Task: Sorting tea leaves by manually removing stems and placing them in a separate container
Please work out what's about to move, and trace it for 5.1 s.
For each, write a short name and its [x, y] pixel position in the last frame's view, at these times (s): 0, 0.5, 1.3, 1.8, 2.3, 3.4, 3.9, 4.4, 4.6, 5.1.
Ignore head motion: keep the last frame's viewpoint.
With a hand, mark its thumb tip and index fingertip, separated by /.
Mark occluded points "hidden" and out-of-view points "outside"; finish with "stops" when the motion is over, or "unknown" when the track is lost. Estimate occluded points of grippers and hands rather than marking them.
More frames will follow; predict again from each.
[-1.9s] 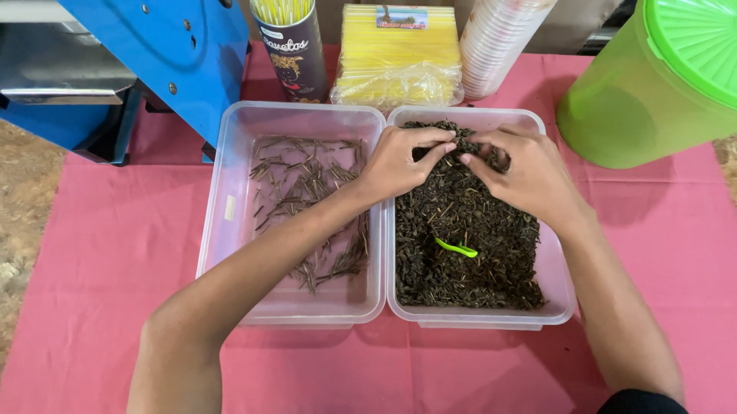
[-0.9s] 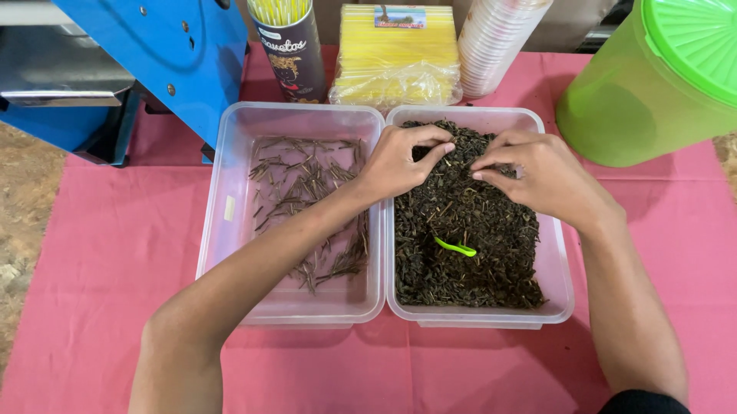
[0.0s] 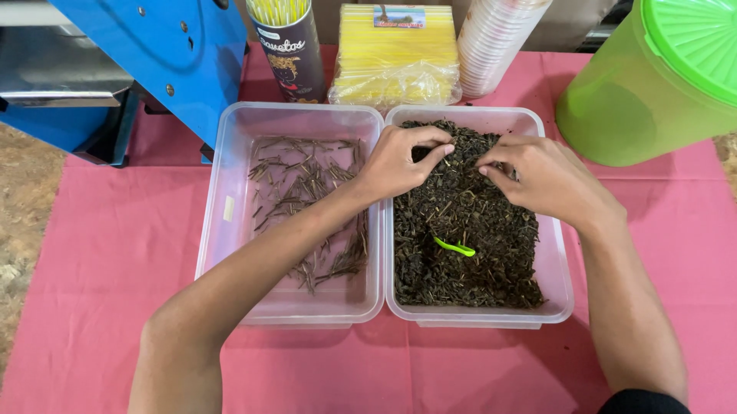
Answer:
green plastic spoon: [455, 247] [455, 247] [455, 247] [455, 247] [455, 247] [455, 247] [455, 247] [455, 247] [455, 247] [451, 222]
small brown tea stem: hidden hidden [455, 138] [457, 150] [454, 143] [449, 145] [362, 177] hidden hidden hidden
left hand: [451, 149]/[455, 141] [449, 144]/[456, 137] [448, 138]/[451, 129] [451, 150]/[459, 141] [450, 147]/[462, 140] [444, 152]/[455, 141] [361, 182]/[368, 181] [375, 197]/[379, 184] [408, 195]/[411, 154] [456, 163]/[474, 150]
right hand: [487, 170]/[477, 168] [482, 132]/[476, 127] [471, 143]/[466, 141] [460, 155]/[458, 152] [465, 144]/[459, 138] [460, 148]/[453, 144] [374, 182]/[361, 175] [448, 205]/[414, 197] [488, 264]/[439, 244] [456, 231]/[434, 226]

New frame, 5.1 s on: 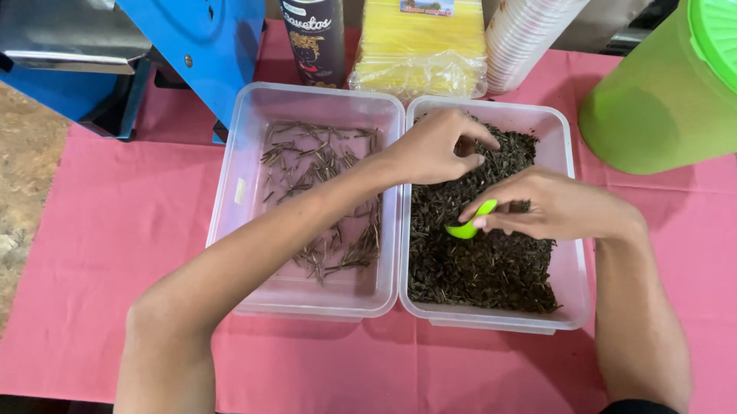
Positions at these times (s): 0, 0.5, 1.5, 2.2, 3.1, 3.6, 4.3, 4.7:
green plastic spoon: [473, 222] [532, 168] [486, 186] [576, 147] [555, 161] [545, 150] [521, 182] [543, 146]
left hand: [481, 161]/[501, 149] [418, 173]/[436, 176] [449, 160]/[485, 145] [470, 175]/[500, 145] [472, 186]/[502, 154] [460, 193]/[501, 159] [450, 170]/[467, 151] [455, 187]/[491, 172]
right hand: [480, 232]/[456, 225] [549, 157]/[529, 159] [498, 179]/[485, 178] [600, 123]/[595, 132] [558, 155]/[543, 143] [550, 153]/[547, 139] [526, 192]/[501, 179] [559, 139]/[552, 128]

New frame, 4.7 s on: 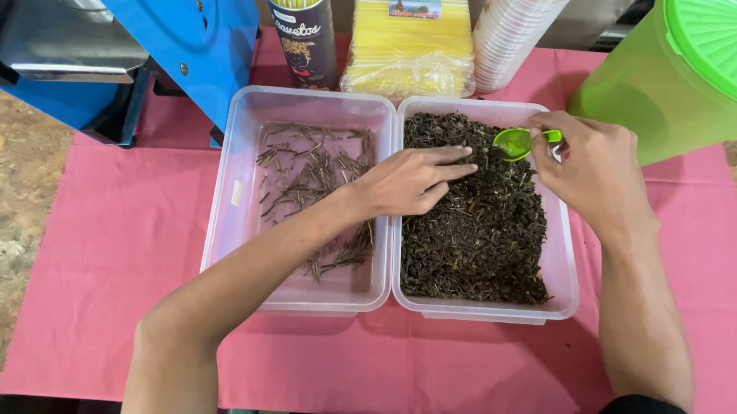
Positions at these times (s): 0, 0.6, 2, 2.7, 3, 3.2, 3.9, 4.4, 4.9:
green plastic spoon: [525, 140] [530, 135] [528, 143] [510, 162] stops
left hand: [443, 183]/[478, 167] [470, 192]/[466, 163] [456, 163]/[470, 148] [440, 174]/[449, 166] [452, 170]/[458, 167] [447, 162]/[464, 153] [454, 165]/[465, 158] [453, 164]/[468, 158] [445, 153]/[453, 142]
right hand: [540, 132]/[533, 122] [542, 132]/[535, 122] [541, 136]/[532, 125] [491, 174]/[485, 133] [493, 151]/[486, 136] [475, 182]/[471, 163] [533, 214]/[508, 193] [513, 235]/[504, 203] [470, 213]/[453, 191]

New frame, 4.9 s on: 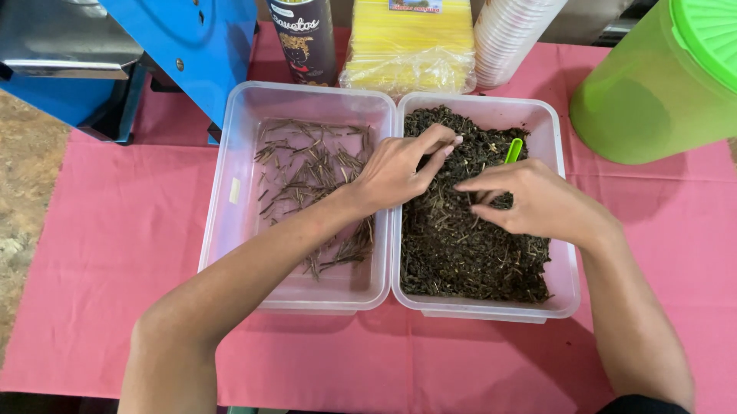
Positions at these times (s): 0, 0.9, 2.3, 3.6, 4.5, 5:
left hand: [445, 150]/[454, 139] [443, 151]/[461, 127] [449, 167]/[458, 160] [452, 163]/[459, 160] [447, 161]/[461, 156] [445, 160]/[456, 153]
right hand: [471, 211]/[454, 189] [490, 168]/[490, 156] [467, 166]/[463, 158] [470, 163]/[467, 158] [474, 167]/[465, 168] [496, 151]/[531, 171]

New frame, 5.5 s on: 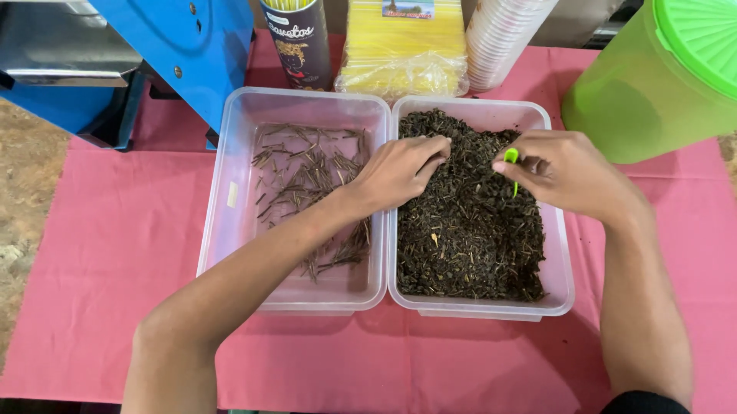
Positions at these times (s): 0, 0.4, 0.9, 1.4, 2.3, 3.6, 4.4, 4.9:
green plastic spoon: [512, 168] [530, 128] [509, 130] [491, 153] [512, 136] [504, 162] [497, 164] [497, 164]
left hand: [436, 162]/[442, 160] [429, 151]/[433, 157] [443, 158]/[446, 159] [434, 149]/[437, 149] [442, 156]/[444, 153] [440, 153]/[447, 145] [442, 151]/[448, 145] [444, 152]/[455, 149]
right hand: [495, 169]/[537, 179] [535, 122]/[535, 117] [509, 126]/[510, 127] [495, 165]/[486, 149] [507, 149]/[530, 165] [518, 150]/[515, 128] [544, 199]/[503, 168] [485, 158]/[476, 122]

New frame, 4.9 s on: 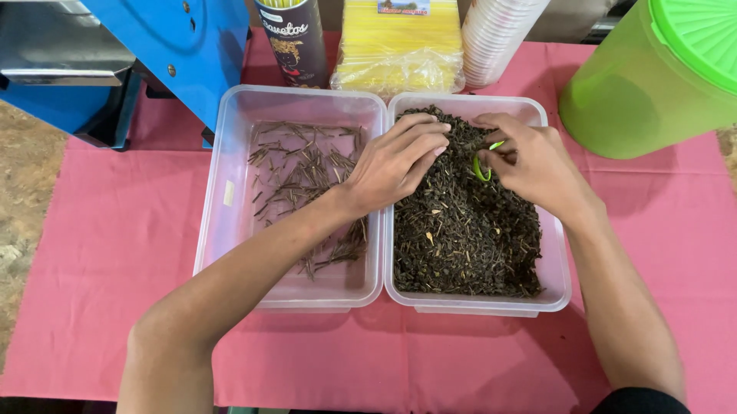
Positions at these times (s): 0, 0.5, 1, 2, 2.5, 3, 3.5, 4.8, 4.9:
left hand: [438, 149]/[449, 145] [437, 148]/[450, 144] [435, 147]/[444, 141] [437, 157]/[451, 155] [440, 164]/[451, 162] [440, 169]/[450, 168] [434, 162]/[450, 155] [425, 120]/[435, 112] [425, 120]/[436, 113]
right hand: [480, 155]/[471, 118] [468, 158]/[463, 133] [457, 177]/[452, 171] [478, 153]/[469, 145] [474, 156]/[466, 149] [464, 163]/[452, 161] [460, 163]/[451, 165] [483, 105]/[461, 98] [481, 101]/[459, 97]

